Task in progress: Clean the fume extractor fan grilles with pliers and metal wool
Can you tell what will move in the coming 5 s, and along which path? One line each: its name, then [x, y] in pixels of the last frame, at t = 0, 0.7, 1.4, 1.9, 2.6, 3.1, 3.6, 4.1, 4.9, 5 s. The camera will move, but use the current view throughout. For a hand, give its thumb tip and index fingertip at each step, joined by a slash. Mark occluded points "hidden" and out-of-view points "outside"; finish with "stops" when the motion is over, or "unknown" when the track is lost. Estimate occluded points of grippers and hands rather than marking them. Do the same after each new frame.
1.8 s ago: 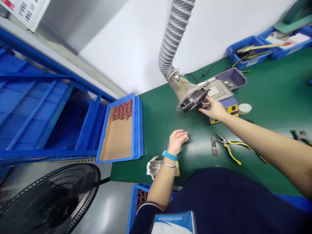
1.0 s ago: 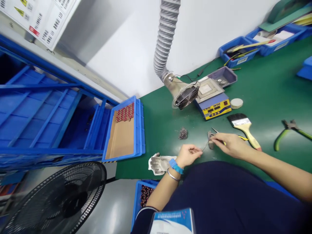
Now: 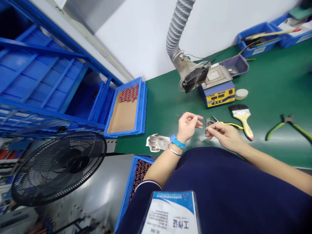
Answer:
fume extractor hood with black grilled fan: [195, 77] [195, 77] [184, 76] [183, 76] [178, 78] [173, 79] [175, 79] [174, 77] stops
yellow-handled needle-nose pliers: [222, 124] [222, 124] [222, 124] [222, 124] [222, 124] [222, 124] [222, 124] [222, 124] [226, 125] [234, 126]
thin metal wire: [204, 127] [203, 91] [182, 82] [181, 81] [175, 84] [170, 86] [173, 85] [172, 82] stops
left hand: [200, 115]/[197, 119] [189, 98]/[177, 94] [176, 80]/[169, 80] [174, 81]/[168, 81] [166, 84]/[161, 82] [161, 85]/[156, 82] [164, 85]/[158, 84] [166, 84]/[160, 83] stops
right hand: [207, 129]/[207, 134] [206, 93]/[205, 93] [195, 85]/[191, 83] [195, 85]/[190, 84] [187, 89]/[185, 87] [183, 90]/[180, 88] [197, 98]/[194, 96] [248, 139]/[257, 126] [236, 137]/[234, 131] [235, 138]/[233, 131]

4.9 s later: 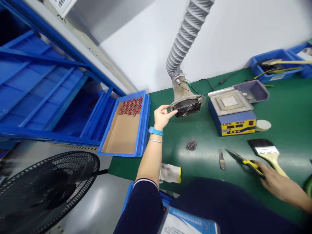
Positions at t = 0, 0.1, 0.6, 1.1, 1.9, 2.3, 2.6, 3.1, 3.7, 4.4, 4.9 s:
fume extractor hood with black grilled fan: [187, 106] [187, 106] [186, 105] [186, 105] [186, 105] [186, 105] [185, 105] [187, 103] [190, 94] stops
yellow-handled needle-nose pliers: [246, 162] [259, 168] [231, 125] [224, 114] [216, 103] [217, 102] [216, 100] [217, 97] [221, 86] [216, 92] [219, 95]
thin metal wire: [186, 107] [187, 107] [186, 107] [187, 107] [187, 108] [187, 108] [186, 107] [187, 105] [190, 93] stops
left hand: [177, 111]/[171, 108] [177, 111]/[171, 107] [177, 111]/[171, 107] [177, 111]/[170, 108] [177, 111]/[171, 108] [177, 111]/[170, 108] [177, 111]/[170, 108] [178, 108]/[171, 106] [180, 95]/[172, 96] stops
right hand: [259, 179]/[256, 170] [259, 182]/[254, 170] [227, 140]/[223, 137] unknown

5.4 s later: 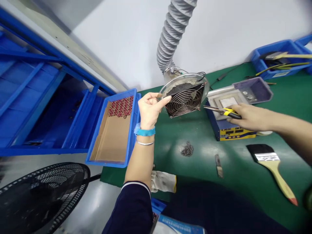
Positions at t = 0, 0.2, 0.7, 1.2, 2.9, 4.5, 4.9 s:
fume extractor hood with black grilled fan: [185, 98] [185, 98] [185, 99] [184, 100] [185, 99] [188, 106] [186, 111]
yellow-handled needle-nose pliers: [227, 112] [223, 110] [221, 107] [217, 106] hidden [210, 112] [247, 178]
thin metal wire: [183, 93] [183, 94] [184, 95] [182, 96] [185, 94] [188, 106] [187, 112]
left hand: [171, 96]/[163, 97] [172, 98]/[163, 99] [172, 100]/[163, 99] [171, 101]/[162, 100] [172, 99]/[163, 99] [177, 112]/[168, 109] [176, 119]/[167, 115]
right hand: [226, 119]/[228, 114] [226, 116]/[228, 112] [225, 114]/[225, 108] [223, 110]/[227, 99] unknown

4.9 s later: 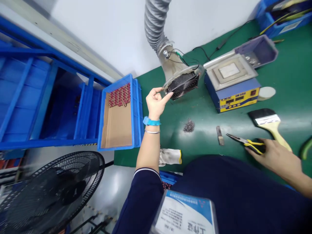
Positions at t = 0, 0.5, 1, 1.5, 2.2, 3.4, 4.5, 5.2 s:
fume extractor hood with black grilled fan: [183, 83] [193, 83] [195, 83] [195, 83] [195, 83] [210, 73] [215, 70] [215, 70]
yellow-handled needle-nose pliers: [247, 143] [248, 146] [249, 149] stops
thin metal wire: [184, 83] [193, 83] [182, 110] [204, 135] [203, 142] [201, 85] [226, 133] [223, 145]
left hand: [172, 92]/[164, 90] [183, 92]/[174, 90] [173, 100]/[176, 101] [204, 135]/[200, 135] [186, 124]/[185, 121] [188, 98]/[187, 98] [180, 113]/[180, 113] [226, 153]/[217, 147]
right hand: [246, 147]/[257, 144] [205, 131]/[205, 119] [191, 118]/[190, 105] [207, 136]/[207, 135] [213, 161]/[214, 152] [213, 71]/[217, 71] [231, 136]/[231, 135] [231, 158]/[231, 152]

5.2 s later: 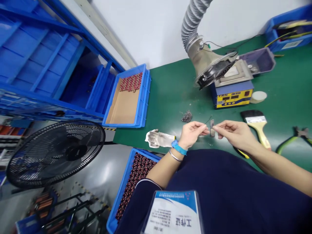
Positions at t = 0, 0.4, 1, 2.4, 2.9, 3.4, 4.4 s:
fume extractor hood with black grilled fan: [215, 72] [215, 72] [215, 72] [215, 72] [215, 72] [215, 72] [199, 55]
thin metal wire: [209, 122] [215, 125] [225, 120] [248, 132] [239, 135] [232, 139] [217, 95]
left hand: [209, 126]/[205, 127] [216, 127]/[209, 130] [219, 121]/[218, 125] [256, 140]/[235, 143] unknown
right hand: [212, 129]/[215, 131] [216, 126]/[217, 130] [231, 116]/[228, 123] [267, 124]/[259, 134] unknown

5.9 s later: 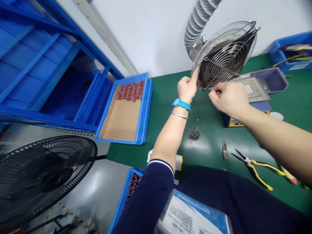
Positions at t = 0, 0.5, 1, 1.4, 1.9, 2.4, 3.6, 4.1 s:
fume extractor hood with black grilled fan: [225, 60] [228, 60] [233, 62] [238, 64] [248, 61] stops
thin metal wire: [210, 91] [209, 91] [210, 93] [209, 93] [208, 94] [208, 95] [205, 99] [202, 104]
right hand: [214, 92]/[214, 96] [211, 93]/[212, 95] [213, 94]/[218, 92] [211, 94]/[216, 93] [211, 93]/[215, 93] [210, 93]/[213, 93] [208, 102]/[203, 103] [203, 106]/[199, 106]

